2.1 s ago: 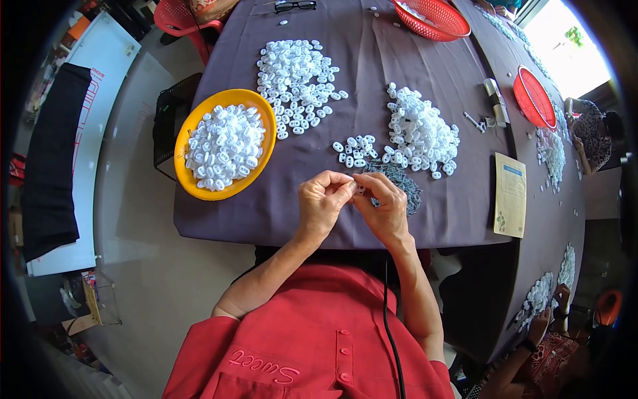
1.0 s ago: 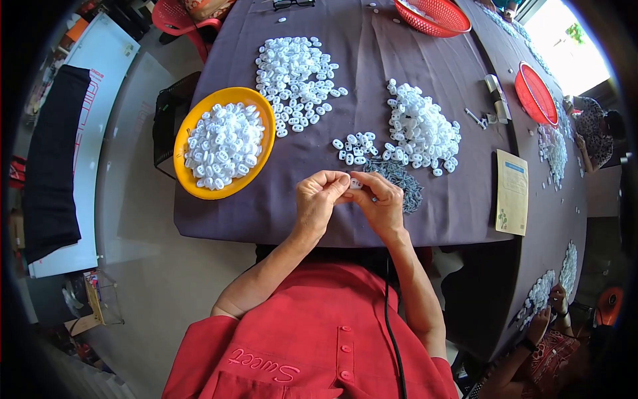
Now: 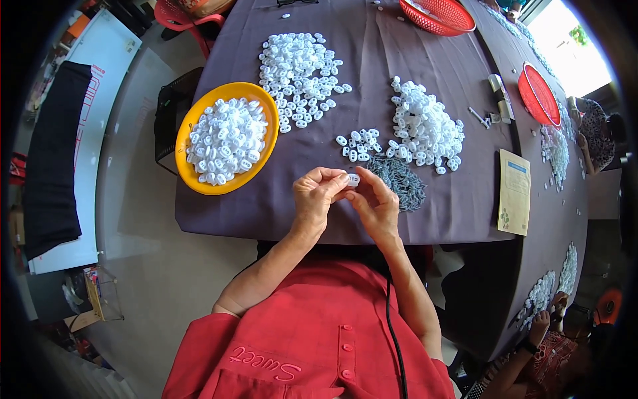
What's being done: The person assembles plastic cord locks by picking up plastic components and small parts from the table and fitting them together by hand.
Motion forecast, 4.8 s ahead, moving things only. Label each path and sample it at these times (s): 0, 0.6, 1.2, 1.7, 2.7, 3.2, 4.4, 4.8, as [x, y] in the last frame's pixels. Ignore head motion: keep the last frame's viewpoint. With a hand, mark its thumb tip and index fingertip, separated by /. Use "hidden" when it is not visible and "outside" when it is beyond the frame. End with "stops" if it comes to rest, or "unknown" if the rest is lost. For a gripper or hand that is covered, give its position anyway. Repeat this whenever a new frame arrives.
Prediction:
left hand: [343, 174]/[344, 174] [238, 138]/[239, 135] [296, 163]/[297, 164] [372, 202]/[372, 200] [367, 192]/[368, 198] [368, 192]/[369, 205] [370, 193]/[371, 197] [389, 188]/[388, 191]
right hand: [349, 193]/[356, 171] [412, 203]/[410, 199] [389, 215]/[387, 210] [379, 201]/[377, 193] [373, 200]/[375, 197] [375, 200]/[376, 199] [375, 202]/[375, 199] [394, 194]/[394, 189]

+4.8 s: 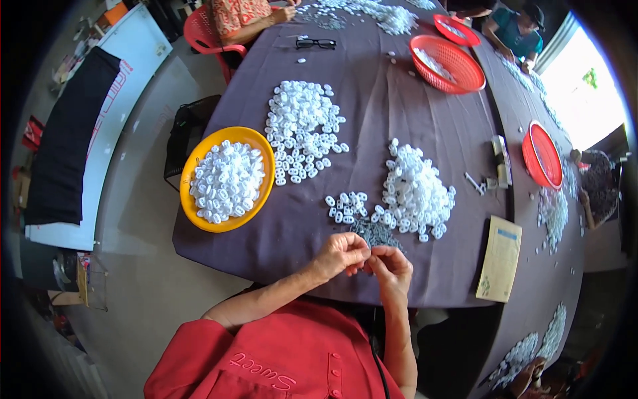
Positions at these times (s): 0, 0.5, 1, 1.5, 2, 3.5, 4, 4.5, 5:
left hand: [368, 250]/[367, 253] [366, 252]/[365, 253] [351, 256]/[351, 260] [350, 252]/[349, 255] [348, 248]/[346, 250] [342, 249]/[339, 250] [350, 252]/[348, 253] [409, 251]/[416, 251] [409, 252]/[407, 253]
right hand: [372, 256]/[373, 251] [369, 254]/[371, 249] [352, 261]/[359, 256] [385, 246]/[388, 242] [398, 254]/[405, 258] [482, 270]/[474, 258] [465, 262]/[459, 261] [428, 250]/[428, 242] [418, 244]/[414, 234]

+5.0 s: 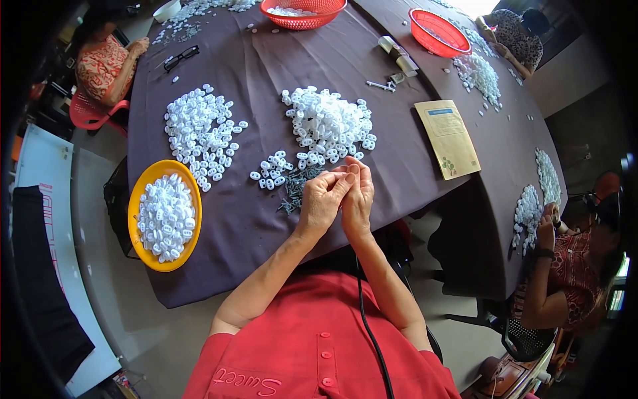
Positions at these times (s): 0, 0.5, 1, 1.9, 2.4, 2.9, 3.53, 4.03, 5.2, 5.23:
left hand: [350, 175]/[351, 179] [343, 170]/[351, 174] [347, 170]/[355, 172] [365, 181]/[366, 176] [360, 176]/[361, 176] [356, 183]/[358, 175] [334, 172]/[336, 187] [320, 189]/[321, 176] [273, 188]/[275, 197] [271, 187]/[273, 196]
right hand: [354, 165]/[347, 159] [355, 161]/[338, 160] [363, 161]/[340, 161] [367, 167]/[349, 161] [362, 166]/[347, 160] [359, 165]/[345, 162] [342, 167]/[336, 160] [336, 173]/[323, 171] [299, 173]/[294, 168] [298, 173]/[293, 168]

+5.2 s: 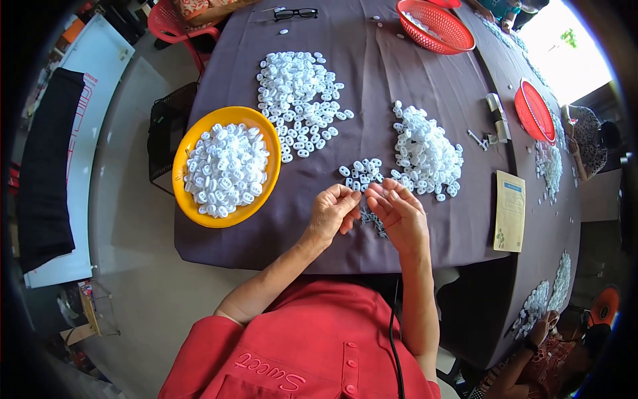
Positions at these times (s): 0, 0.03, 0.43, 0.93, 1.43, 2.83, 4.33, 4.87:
left hand: [360, 192]/[356, 201] [359, 191]/[355, 199] [379, 191]/[369, 205] [379, 185]/[380, 194] [346, 178]/[346, 183] [365, 202]/[367, 200] [363, 209]/[362, 205] [361, 203]/[361, 202]
right hand: [392, 190]/[388, 183] [390, 190]/[386, 182] [378, 179]/[378, 171] [381, 178]/[379, 172] [406, 190]/[407, 180] [381, 209]/[378, 206] [375, 193]/[374, 191] [378, 203]/[377, 200]

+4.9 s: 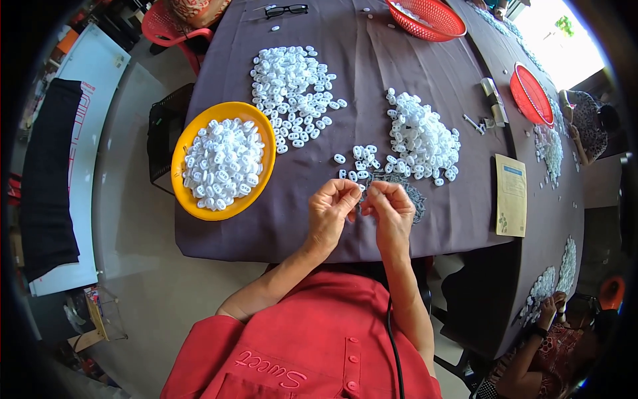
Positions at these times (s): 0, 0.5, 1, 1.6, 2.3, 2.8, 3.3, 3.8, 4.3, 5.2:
small white plastic plunger: [361, 188] [363, 188] [364, 192] [364, 196] [368, 199] [368, 195] [369, 190] [370, 186] [372, 178] [384, 179]
left hand: [357, 189]/[357, 188] [356, 190]/[357, 188] [360, 193]/[361, 194] [362, 197]/[365, 200] [367, 198]/[366, 205] [361, 196]/[362, 207] [367, 201]/[369, 203] [369, 187]/[370, 189] [372, 178]/[372, 180] [383, 181]/[384, 180]
right hand: [374, 189]/[373, 186] [370, 195]/[368, 193] [369, 195]/[368, 195] [370, 200]/[368, 196] [374, 202]/[373, 195] [369, 205]/[367, 199] [375, 201]/[371, 200] [415, 189]/[402, 185] [416, 198]/[421, 205] [445, 204]/[453, 207]

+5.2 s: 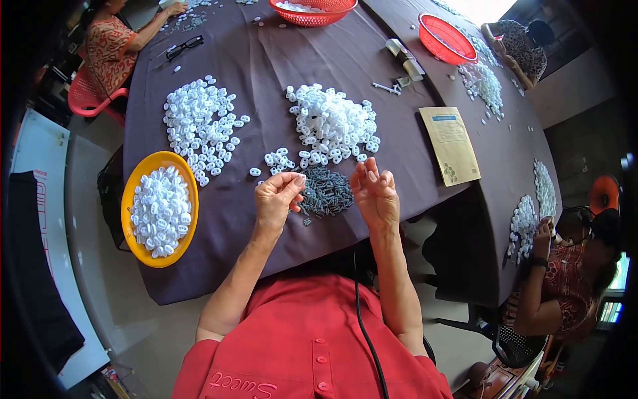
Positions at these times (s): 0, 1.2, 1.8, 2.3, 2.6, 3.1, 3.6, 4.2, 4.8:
small white plastic plunger: [302, 176] [264, 192] [266, 191] [274, 191] [273, 191] [272, 192] [278, 193] [278, 192] hidden
left hand: [301, 178]/[303, 176] [259, 193]/[264, 194] [262, 193]/[267, 192] [271, 193]/[273, 192] [271, 193]/[274, 192] [270, 194]/[274, 193] [273, 196]/[278, 193] [275, 195]/[278, 193] [283, 200]/[287, 191]
right hand: [374, 178]/[383, 178] [290, 182]/[287, 177] [288, 180]/[285, 173] [290, 187]/[288, 179] [289, 188]/[287, 180] [288, 192]/[287, 184] stops

